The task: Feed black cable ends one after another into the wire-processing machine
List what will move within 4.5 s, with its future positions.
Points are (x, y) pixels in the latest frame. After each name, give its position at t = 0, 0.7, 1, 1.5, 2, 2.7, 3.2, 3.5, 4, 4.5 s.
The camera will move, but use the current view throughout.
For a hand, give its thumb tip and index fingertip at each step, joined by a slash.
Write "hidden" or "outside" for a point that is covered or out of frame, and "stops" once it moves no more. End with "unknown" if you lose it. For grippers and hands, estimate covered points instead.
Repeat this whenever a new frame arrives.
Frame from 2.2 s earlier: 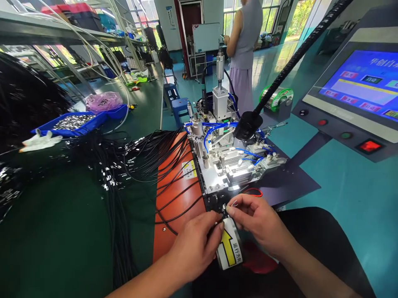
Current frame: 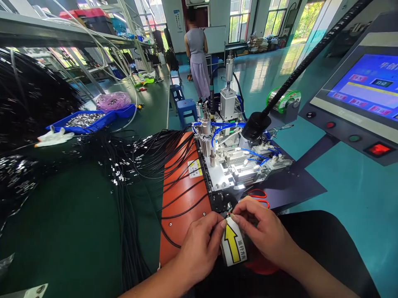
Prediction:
left hand: (226, 223)/(225, 236) (228, 228)/(229, 238) (230, 233)/(231, 244) (227, 228)/(228, 239) (227, 228)/(228, 238) (215, 211)/(222, 212) (214, 210)/(221, 211) (213, 209)/(221, 209) (212, 212)/(220, 209) (213, 215)/(222, 210)
right hand: (235, 214)/(236, 221) (241, 218)/(234, 217) (238, 222)/(238, 232) (241, 206)/(244, 218) (237, 212)/(243, 222) (235, 199)/(236, 209) (234, 199)/(235, 209) (233, 198)/(234, 209) (234, 199)/(236, 209) (234, 205)/(235, 213)

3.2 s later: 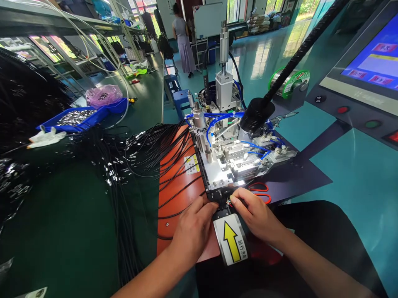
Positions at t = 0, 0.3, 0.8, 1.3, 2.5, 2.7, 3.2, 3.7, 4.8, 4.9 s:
black cable with stripped end: (165, 238) (165, 237) (166, 237) (167, 237) (167, 236) (167, 236) (168, 235) (165, 238) (179, 223) (179, 223)
left hand: (212, 209)/(220, 210) (211, 209)/(220, 208) (210, 211)/(219, 207) (212, 214)/(221, 208) (214, 214)/(221, 206) (214, 213)/(221, 207) (215, 214)/(221, 209) (211, 212)/(217, 208) (113, 211)/(121, 213) (114, 223)/(126, 222)
right hand: (233, 196)/(234, 207) (233, 196)/(234, 206) (234, 197)/(235, 207) (234, 203)/(235, 211) (234, 200)/(229, 201) (234, 199)/(230, 204) (234, 199)/(234, 206) (235, 198)/(234, 206) outside outside

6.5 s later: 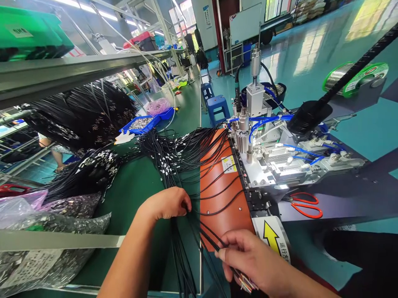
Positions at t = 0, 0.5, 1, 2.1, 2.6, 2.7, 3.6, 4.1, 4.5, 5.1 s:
small bunch of black cables: (206, 232) (224, 226) hidden hidden hidden hidden hidden hidden hidden hidden
left hand: (183, 213)/(191, 214) (211, 200)/(211, 202) (271, 215)/(276, 218) (267, 210)/(262, 221) (268, 211)/(262, 222) (267, 211)/(261, 222) (267, 211)/(263, 220) (255, 207)/(263, 208) stops
right hand: (216, 252)/(220, 260) (266, 253)/(255, 235) (306, 207)/(293, 204) (291, 220)/(279, 202) (280, 208)/(277, 212) (279, 210)/(275, 214) (280, 196)/(284, 208) (273, 197)/(275, 209) stops

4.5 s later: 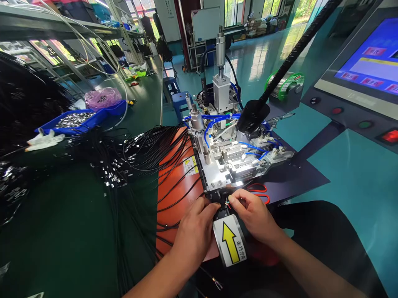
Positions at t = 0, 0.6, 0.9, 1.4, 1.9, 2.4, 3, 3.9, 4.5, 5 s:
black cable with stripped end: (164, 239) (165, 238) (166, 237) (166, 230) (166, 229) (166, 230) (165, 229) (165, 230) (165, 228) (166, 226)

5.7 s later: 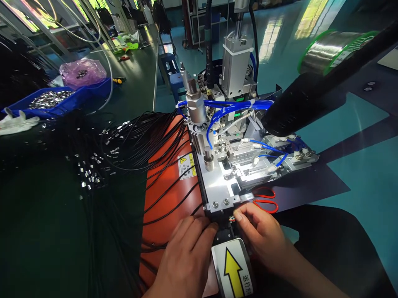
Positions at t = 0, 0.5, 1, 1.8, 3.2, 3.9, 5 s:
black cable with stripped end: hidden hidden outside (220, 249) stops
left hand: (206, 240)/(221, 228) (203, 247)/(217, 229) (204, 257)/(215, 240) (221, 240)/(226, 234) (221, 241)/(226, 238) (220, 239)/(223, 238) (221, 243)/(225, 239)

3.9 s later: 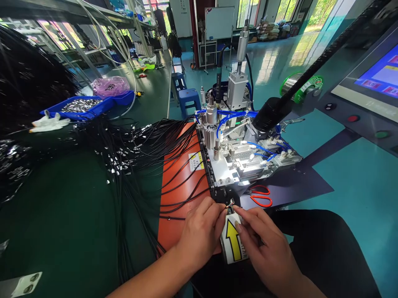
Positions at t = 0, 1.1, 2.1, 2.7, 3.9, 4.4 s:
right hand: (241, 226)/(232, 209) (241, 217)/(234, 206) (243, 218)/(235, 206) (237, 216)/(234, 216) (238, 204)/(236, 211) (237, 204)/(237, 212)

